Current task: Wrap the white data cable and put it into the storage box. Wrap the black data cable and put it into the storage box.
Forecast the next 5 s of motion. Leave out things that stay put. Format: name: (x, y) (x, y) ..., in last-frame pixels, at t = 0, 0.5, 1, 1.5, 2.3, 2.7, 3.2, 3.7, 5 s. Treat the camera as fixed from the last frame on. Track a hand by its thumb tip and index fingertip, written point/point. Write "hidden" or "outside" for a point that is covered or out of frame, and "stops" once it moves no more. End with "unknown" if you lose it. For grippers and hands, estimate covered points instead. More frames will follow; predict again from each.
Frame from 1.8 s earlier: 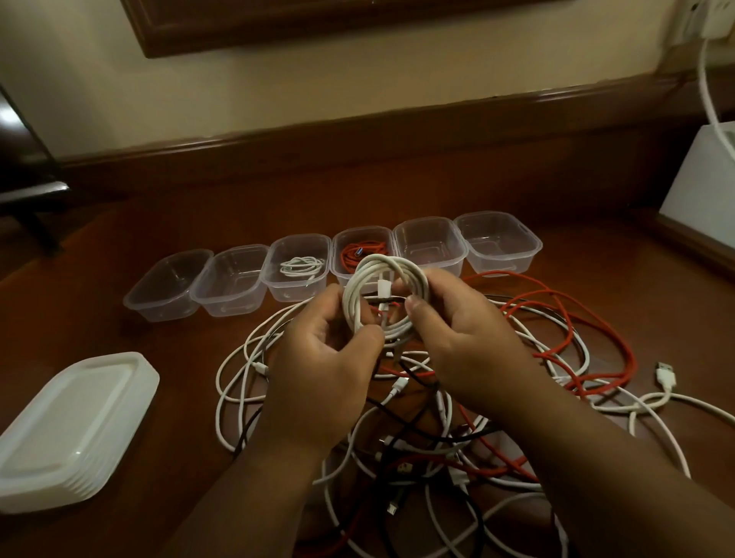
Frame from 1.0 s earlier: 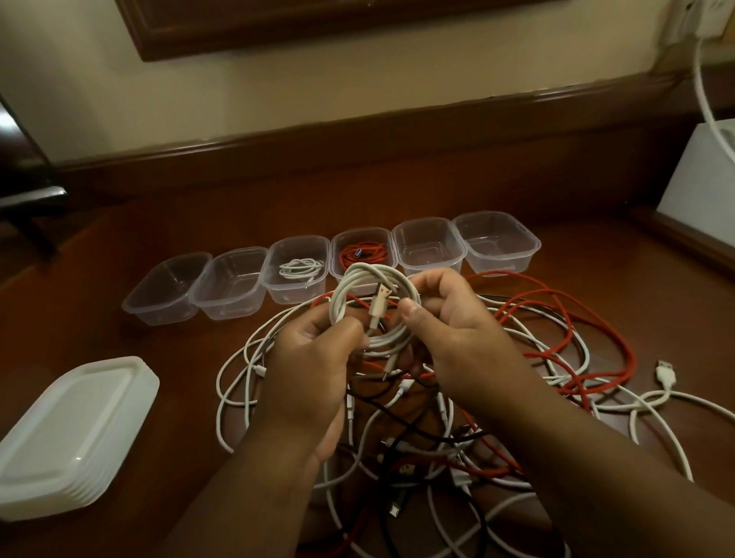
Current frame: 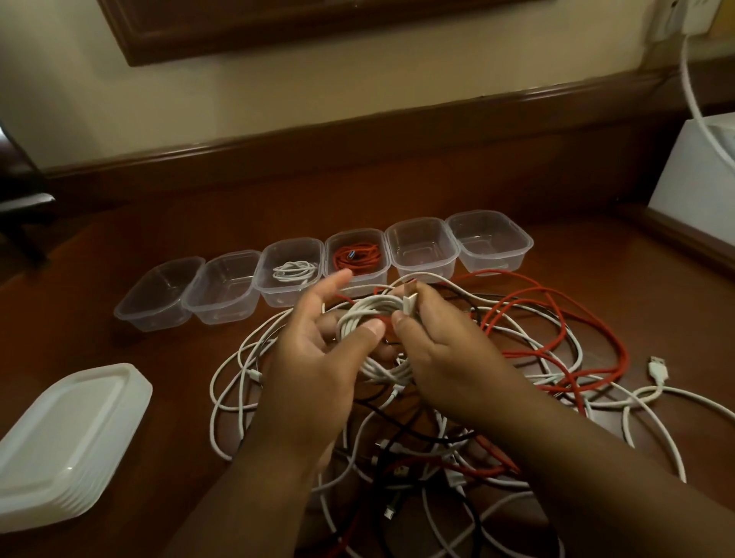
white data cable: (377, 334) (388, 316) (423, 231) (415, 232) (416, 238) (422, 253) stops
black data cable: (404, 428) (404, 428) (404, 428) (404, 428) (404, 428) (404, 428) (373, 429) (394, 347) (335, 38)
left hand: (376, 328)/(358, 270) (372, 322)/(371, 281) (383, 238)/(393, 215) (409, 260)/(411, 254) (414, 262)/(418, 251) (397, 277)/(395, 282) (380, 344)/(366, 359) (388, 322)/(367, 303) (225, 85)/(275, 114)
right hand: (387, 306)/(377, 314) (418, 291)/(402, 289) (428, 227)/(435, 218) (429, 222)/(429, 220) (434, 229)/(419, 224) (453, 244)/(445, 254) (387, 373)/(394, 369) (418, 247)/(414, 269) (413, 159)/(446, 194)

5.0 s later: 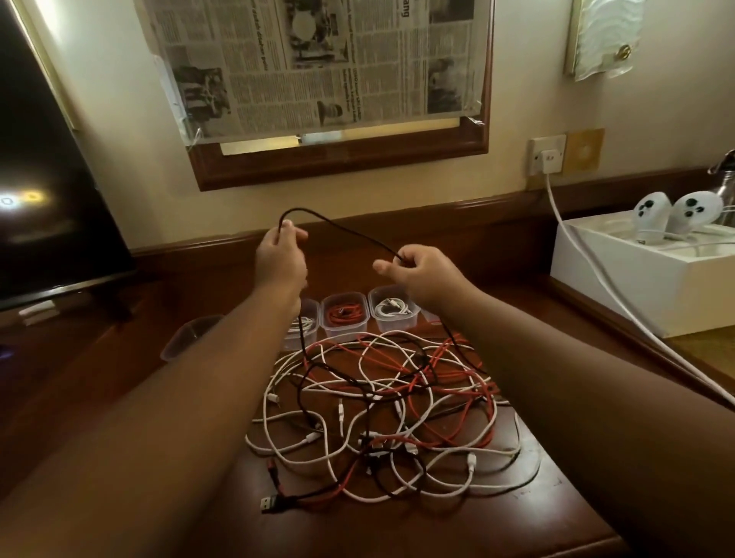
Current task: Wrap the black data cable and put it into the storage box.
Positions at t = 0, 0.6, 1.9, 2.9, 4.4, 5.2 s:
black data cable: (345, 229) (387, 259) (402, 265) (425, 250) (369, 451) (360, 373)
left hand: (283, 224)/(306, 235) (356, 287)/(367, 293) (361, 315)/(379, 333) (375, 315)/(401, 331) (347, 343)/(383, 348) (327, 374)/(339, 391)
right hand: (376, 261)/(393, 277) (382, 243)/(373, 254) (404, 241)/(392, 250) (450, 213)/(437, 223) (275, 429)/(279, 436) (374, 354)/(382, 380)

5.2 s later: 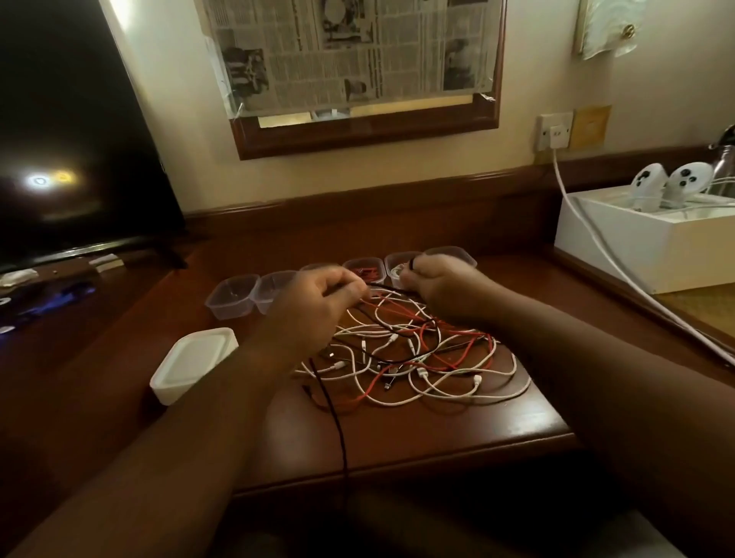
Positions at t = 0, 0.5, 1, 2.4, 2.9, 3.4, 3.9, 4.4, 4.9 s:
black data cable: (385, 288) (418, 263) (432, 254) (415, 225) (397, 298) (392, 298) (394, 324) (389, 311) (375, 292)
left hand: (361, 282)/(370, 294) (405, 313)/(414, 324) (413, 309)/(429, 316) (403, 283)/(418, 290) (392, 281)/(400, 272) (401, 269)/(391, 288) (398, 272)/(397, 297) (395, 267)/(386, 292) (373, 249)/(383, 274)
right hand: (396, 273)/(401, 293) (405, 259)/(399, 273) (445, 216)/(413, 245) (401, 196)/(390, 228) (370, 246)/(374, 319) (390, 246)/(381, 302) (394, 261)/(386, 299) (399, 261)/(378, 292) (373, 266)/(368, 281)

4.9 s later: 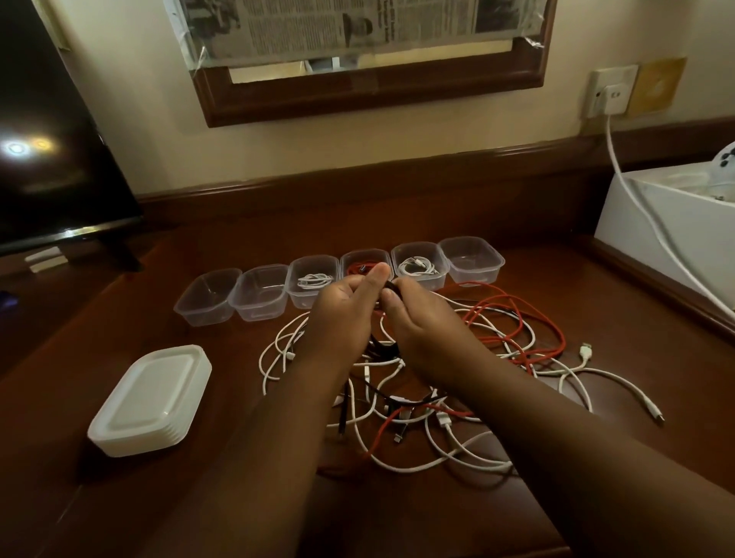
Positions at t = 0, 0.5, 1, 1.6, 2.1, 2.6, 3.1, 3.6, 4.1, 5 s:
black data cable: (384, 322) (397, 304) (414, 298) (406, 306) (414, 297) (415, 298) (420, 284) (412, 291) (421, 287) (412, 276)
left hand: (382, 262)/(396, 297) (390, 263)/(405, 287) (393, 301)/(409, 292) (409, 304)/(400, 282) (391, 285)/(396, 308) (378, 289)/(396, 293) (402, 297)/(411, 294) (408, 302)/(416, 289) (403, 309)/(408, 284) (399, 297)/(397, 287)
right hand: (382, 287)/(375, 304) (397, 272)/(397, 301) (425, 267)/(415, 297) (411, 283)/(412, 304) (423, 273)/(419, 293) (421, 272)/(418, 295) (435, 257)/(430, 288) (426, 270)/(414, 292) (437, 259)/(428, 281) (418, 272)/(408, 280)

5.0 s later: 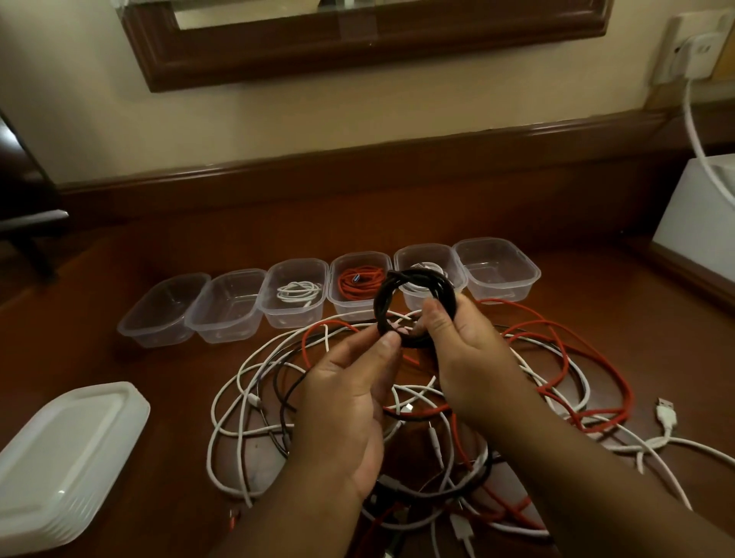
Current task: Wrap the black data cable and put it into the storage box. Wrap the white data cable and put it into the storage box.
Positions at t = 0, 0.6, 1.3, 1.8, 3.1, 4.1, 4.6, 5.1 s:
black data cable: (415, 307) (396, 325) (398, 329) (393, 323) (228, 298) hidden hidden (214, 313)
white data cable: (241, 398) (241, 398) (241, 398) (241, 398) (241, 398) (253, 286) (292, 293) (336, 177)
left hand: (395, 342)/(393, 322) (386, 350)/(376, 325) (376, 333)/(366, 319) (370, 329)/(365, 297) (216, 286)/(212, 282) (253, 269)/(253, 273) (244, 250)/(255, 262) (375, 275)/(373, 295)
right hand: (424, 300)/(409, 313) (415, 313)/(392, 308) (411, 321)/(393, 327) (392, 321)/(383, 325) (268, 373)/(261, 354) (299, 282)/(297, 322) (316, 250)/(304, 267) (363, 10)/(322, 55)

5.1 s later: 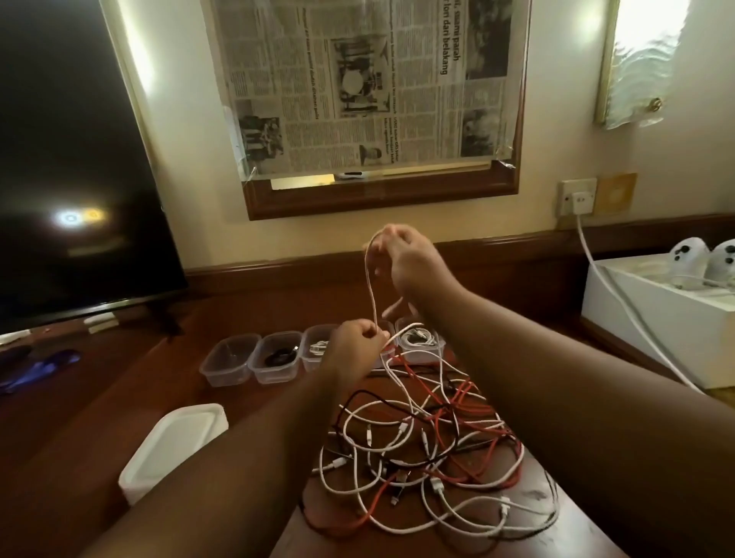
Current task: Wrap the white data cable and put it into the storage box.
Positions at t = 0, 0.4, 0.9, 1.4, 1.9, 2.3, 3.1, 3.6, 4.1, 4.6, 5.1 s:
white data cable: (371, 282) (390, 310) (397, 271) (398, 292) (416, 300) (396, 289) (415, 306) (427, 324) (439, 314) (417, 296) (378, 388)
left hand: (386, 330)/(385, 342) (371, 298)/(368, 316) (406, 342)/(398, 356) (390, 283)/(382, 300) (404, 333)/(404, 349) (402, 315)/(401, 329) (409, 315)/(409, 327) (429, 355)/(425, 352) (437, 347)/(424, 364) (401, 308)/(408, 327) (385, 321)/(411, 334)
right hand: (386, 229)/(371, 242) (384, 294)/(408, 268) (411, 219)/(401, 229) (384, 282)/(398, 296) (389, 247)/(410, 251) (390, 261)/(403, 279) (408, 318)/(422, 323) (432, 297)/(425, 315) (452, 290)/(444, 303) (429, 288)/(426, 302) (389, 379)/(389, 418)

